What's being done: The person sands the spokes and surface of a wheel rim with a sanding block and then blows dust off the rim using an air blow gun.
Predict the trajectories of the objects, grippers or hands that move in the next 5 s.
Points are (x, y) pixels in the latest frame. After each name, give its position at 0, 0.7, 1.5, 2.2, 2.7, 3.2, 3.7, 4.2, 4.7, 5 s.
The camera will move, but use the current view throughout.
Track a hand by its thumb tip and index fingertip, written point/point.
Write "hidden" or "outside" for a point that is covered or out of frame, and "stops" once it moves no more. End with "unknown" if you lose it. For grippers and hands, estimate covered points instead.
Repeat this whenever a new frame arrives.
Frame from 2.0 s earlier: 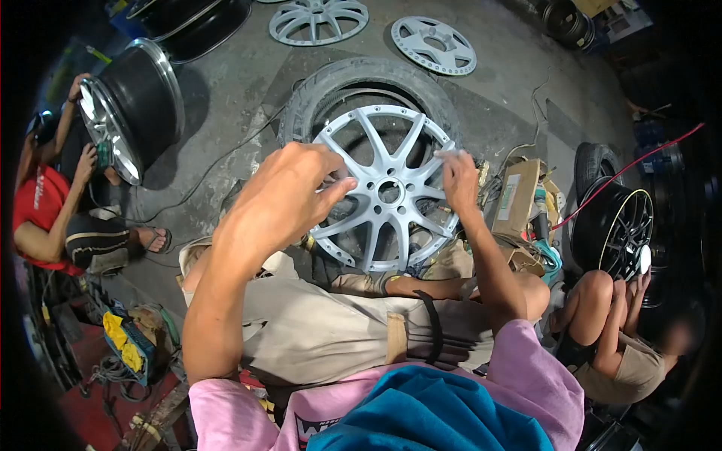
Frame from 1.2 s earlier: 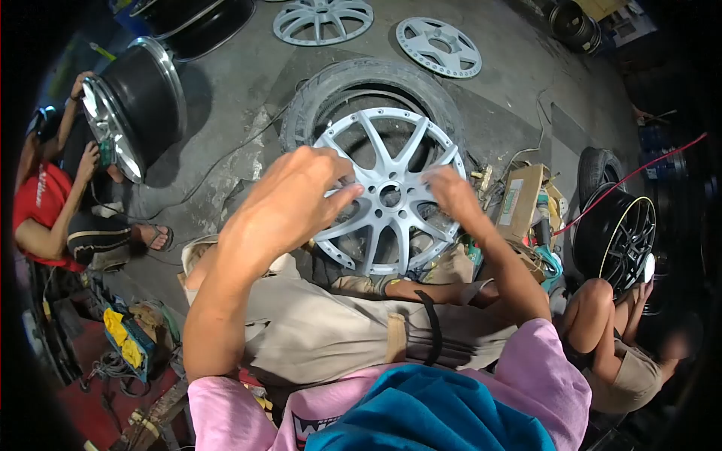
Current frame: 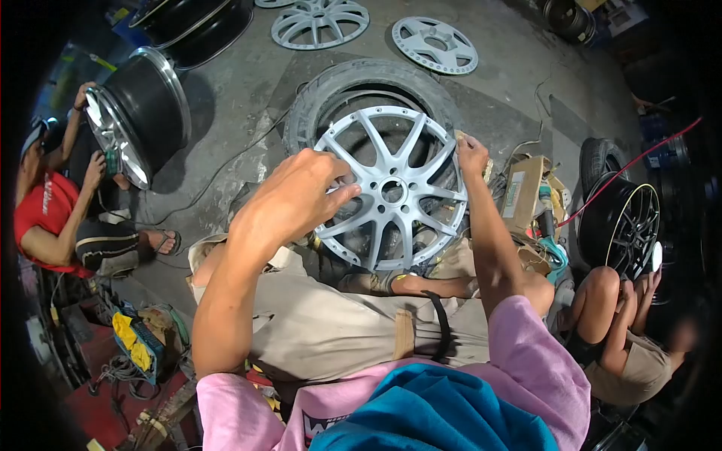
small sandpaper pad: (460, 136) (417, 183) (419, 188) (410, 191) (424, 194) (470, 202) (439, 193) (453, 196) (426, 168) (425, 120)
left hand: (354, 189)/(344, 177) (352, 184)/(348, 174) (346, 183)/(336, 175) (361, 185)/(352, 176) (386, 193)/(380, 183) (346, 209)/(340, 191) (372, 209)/(362, 194) (356, 187)/(350, 176) (353, 170)/(346, 157) (321, 171)/(309, 158)
right hand: (462, 140)/(460, 135) (425, 197)/(418, 187) (430, 200)/(422, 194) (419, 205)/(415, 200) (427, 203)/(423, 196) (469, 204)/(469, 199) (444, 202)/(440, 196) (455, 205)/(450, 197) (424, 175)/(422, 167) (425, 124)/(420, 119)

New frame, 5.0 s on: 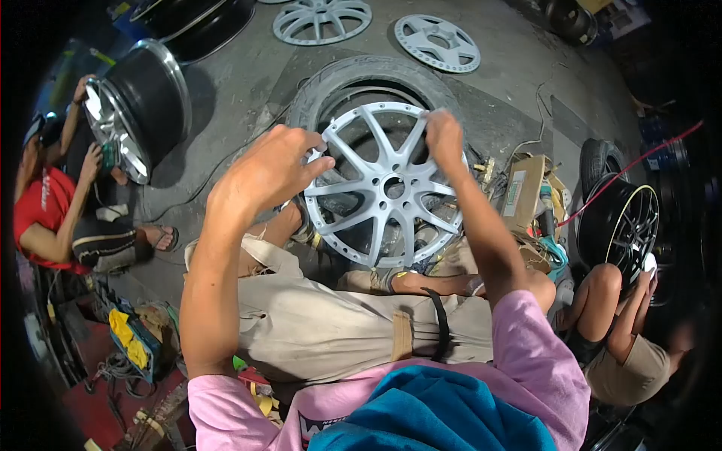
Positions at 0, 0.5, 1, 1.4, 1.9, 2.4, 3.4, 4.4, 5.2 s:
small sandpaper pad: (429, 116) (421, 115) (444, 178) (456, 185) (442, 218) (420, 156) (412, 112) (416, 158) (398, 164)
left hand: (326, 164)/(314, 151) (301, 163)/(291, 152) (335, 213)/(327, 204) (353, 229)/(348, 214) (325, 194)/(332, 185) (363, 195)/(352, 187) (359, 179)/(340, 188) stops
right hand: (429, 121)/(424, 115) (427, 121)/(421, 117) (444, 181)/(440, 177) (453, 190)/(458, 186) (443, 222)/(443, 219) (415, 163)/(412, 149) (408, 125)/(410, 121) (407, 168)/(408, 150) (387, 165)/(385, 166)

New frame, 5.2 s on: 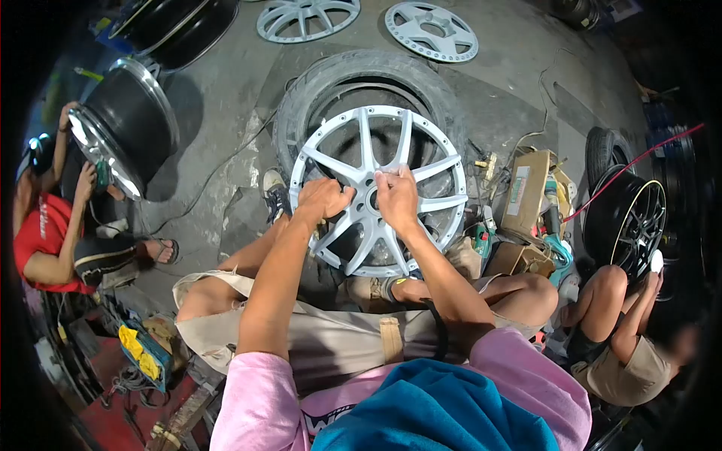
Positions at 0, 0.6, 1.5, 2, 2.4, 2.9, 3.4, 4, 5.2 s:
small sandpaper pad: (390, 173) (375, 120) (377, 134) (366, 98) (361, 101) (358, 125) (364, 103) (392, 176) (459, 195)
left hand: (352, 188)/(332, 198) (352, 189)/(332, 196) (352, 190)/(332, 198) (351, 190)/(331, 199) (353, 189)/(334, 197) (351, 189)/(333, 195) (351, 190)/(332, 195) (336, 194)/(326, 192) (357, 236)/(347, 220)
right hand: (379, 175)/(378, 175) (367, 121)/(369, 116) (366, 138)/(367, 127) (356, 110)/(362, 108) (357, 113)/(355, 105) (367, 143)/(352, 128) (360, 113)/(357, 106) (382, 194)/(379, 177) (454, 191)/(460, 196)

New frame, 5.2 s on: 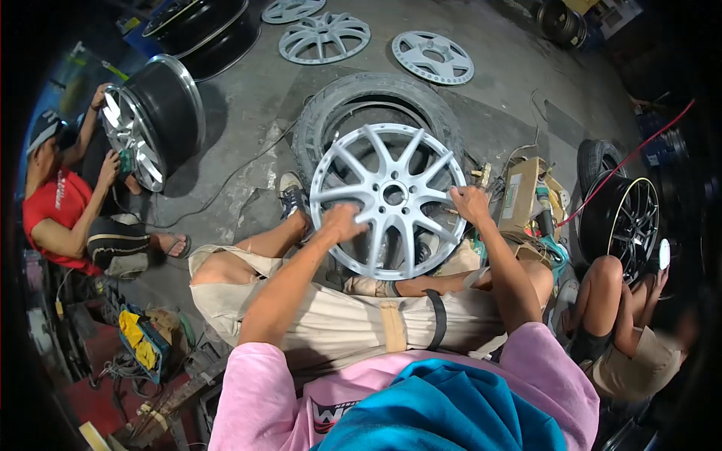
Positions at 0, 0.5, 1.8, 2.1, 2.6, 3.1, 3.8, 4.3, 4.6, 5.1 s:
light grey multi-spoke wheel rim face: (394, 195) (390, 179) stops
small sandpaper pad: (456, 193) (447, 175) (418, 155) (407, 118) (403, 103) (400, 102) (396, 115) (398, 134) (398, 117) (405, 102)
left hand: (365, 228)/(356, 215) (354, 197)/(348, 181) (353, 201)/(343, 193) (353, 199)/(343, 193) (355, 202)/(343, 197) (354, 201)/(344, 197) (355, 201)/(343, 197) (350, 200)/(342, 197) (352, 199)/(342, 196) (356, 201)/(344, 197)
right hand: (451, 188)/(456, 195) (442, 178)/(439, 179) (414, 171)/(411, 154) (402, 130)/(401, 115) (399, 112)/(400, 101) (397, 105)/(402, 104) (395, 130)/(399, 126) (397, 149)/(394, 136) (397, 129)/(394, 113) (398, 110)/(399, 102)

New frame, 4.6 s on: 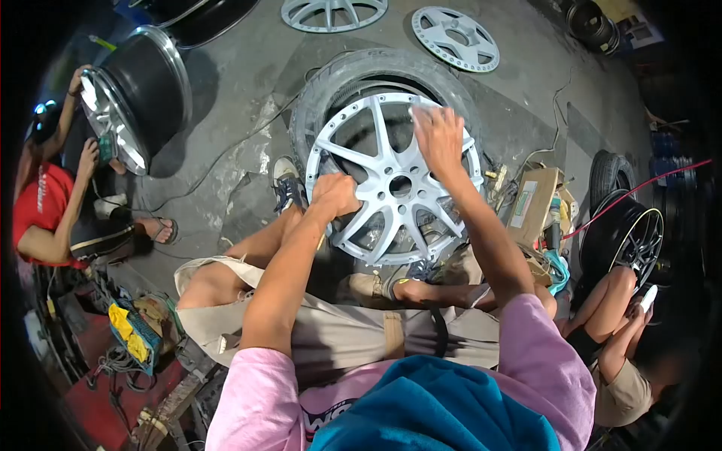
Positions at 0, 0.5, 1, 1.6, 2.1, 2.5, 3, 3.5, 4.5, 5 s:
light grey multi-spoke wheel rim face: (399, 186) (399, 186) (399, 185) (397, 183) (396, 182) (399, 186) (399, 185) (397, 185) (401, 187) (403, 200)
small sandpaper pad: (421, 113) (429, 94) (430, 122) (401, 153) (392, 133) (379, 121) (383, 154) (395, 163) (461, 184) (440, 247)
left hand: (356, 201)/(345, 195) (360, 202)/(346, 195) (361, 203)/(349, 192) (359, 204)/(346, 191) (360, 201)/(346, 195) (359, 203)/(347, 197) (359, 202)/(346, 196) (358, 202)/(348, 194) (370, 222)/(352, 209) (366, 197)/(354, 178)
right hand: (417, 127)/(416, 108) (419, 103)/(422, 93) (422, 132)/(427, 115) (393, 155)/(392, 146) (385, 142)/(384, 130) (376, 137)/(374, 124) (387, 166)/(379, 157) (389, 176)/(386, 159) (455, 184)/(459, 186) (445, 239)/(444, 240)

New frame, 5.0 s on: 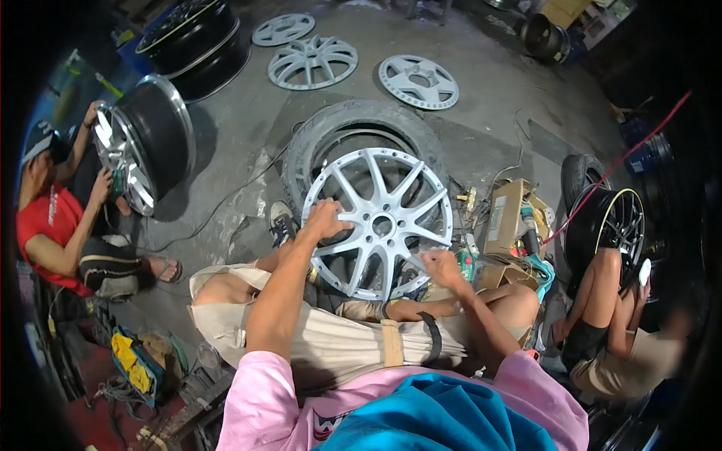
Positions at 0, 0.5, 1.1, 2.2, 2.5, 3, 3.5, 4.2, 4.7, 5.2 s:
small sandpaper pad: (420, 260) (393, 192) (398, 183) (419, 169) (395, 195) (395, 196) (380, 174) (370, 142) (381, 181) (371, 149)
left hand: (351, 226)/(339, 211) (342, 198)/(337, 210) stops
right hand: (422, 253)/(423, 255) (396, 207)/(391, 194) (395, 194)/(402, 194) (413, 177)/(410, 170) (400, 198)/(396, 184) (390, 208)/(386, 193) (377, 189)/(374, 174) (369, 153)/(366, 145) (385, 197)/(375, 181) (371, 161)/(366, 149)

